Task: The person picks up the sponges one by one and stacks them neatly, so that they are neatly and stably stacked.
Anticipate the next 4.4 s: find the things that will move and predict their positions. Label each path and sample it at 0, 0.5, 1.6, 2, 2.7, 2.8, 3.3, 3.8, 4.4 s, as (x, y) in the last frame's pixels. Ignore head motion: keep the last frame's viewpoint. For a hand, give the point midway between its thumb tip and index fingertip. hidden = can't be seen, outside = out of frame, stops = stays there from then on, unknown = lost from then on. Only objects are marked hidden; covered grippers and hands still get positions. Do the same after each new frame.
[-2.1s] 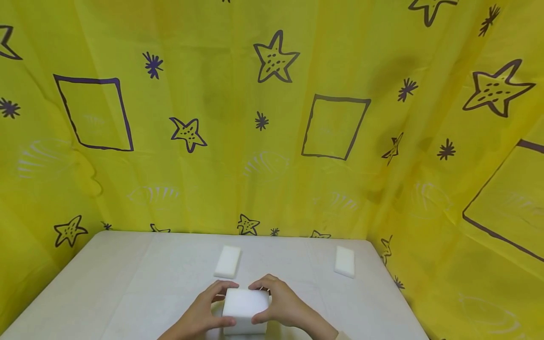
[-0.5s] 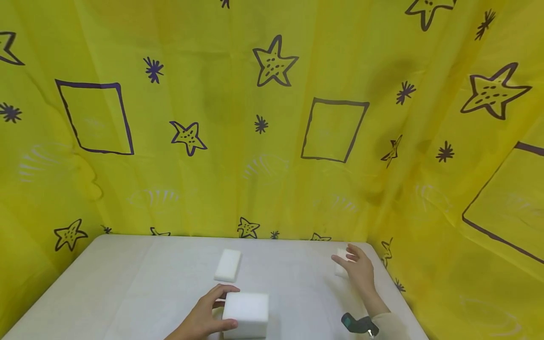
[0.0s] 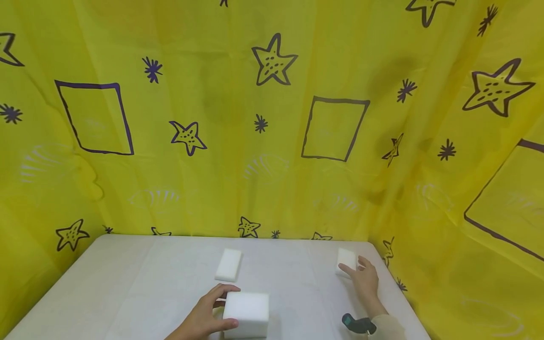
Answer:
white rectangular sponge: (346, 262) (346, 262) (346, 261) (346, 261) (344, 260) (344, 259) (338, 255) (331, 252) (324, 253)
right hand: (356, 263) (353, 267) (353, 267) (352, 268) (351, 267) (351, 267) (346, 262) (338, 258) (331, 259)

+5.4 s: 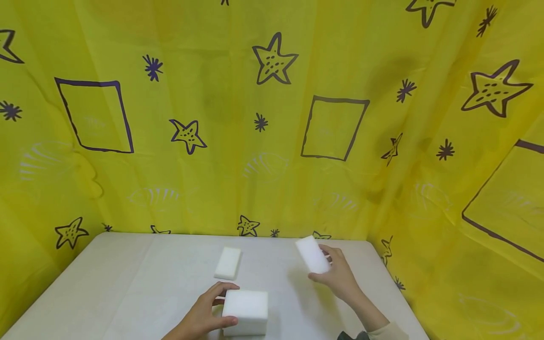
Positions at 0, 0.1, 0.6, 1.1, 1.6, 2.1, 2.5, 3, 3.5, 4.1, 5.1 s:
white rectangular sponge: (313, 256) (310, 258) (304, 262) (296, 265) (288, 269) (281, 274) (274, 278) (268, 282) (261, 289) (255, 295) (248, 299)
right hand: (319, 263) (316, 265) (310, 270) (302, 273) (293, 276) (287, 280) (281, 285) (276, 291) (272, 296) (266, 300) (260, 305)

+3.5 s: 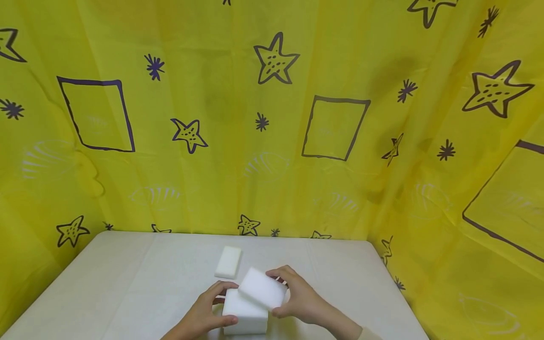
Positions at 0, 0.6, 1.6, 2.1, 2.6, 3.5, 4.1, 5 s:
white rectangular sponge: (262, 288) (256, 294) (248, 298) stops
left hand: (242, 302) (242, 303) (241, 302) (242, 302) (242, 301) (242, 299) (243, 298) (228, 263)
right hand: (273, 295) (266, 299) (260, 303) stops

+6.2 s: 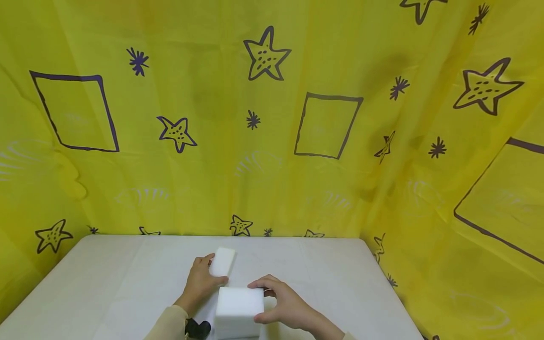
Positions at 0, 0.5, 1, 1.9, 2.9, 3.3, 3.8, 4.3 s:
white rectangular sponge: (222, 263) (222, 263) (219, 263) (220, 261) (221, 271) (224, 276) (232, 284) (237, 292)
left hand: (222, 268) (221, 269) (220, 269) (220, 268) (219, 274) (220, 279) (226, 286) (230, 293)

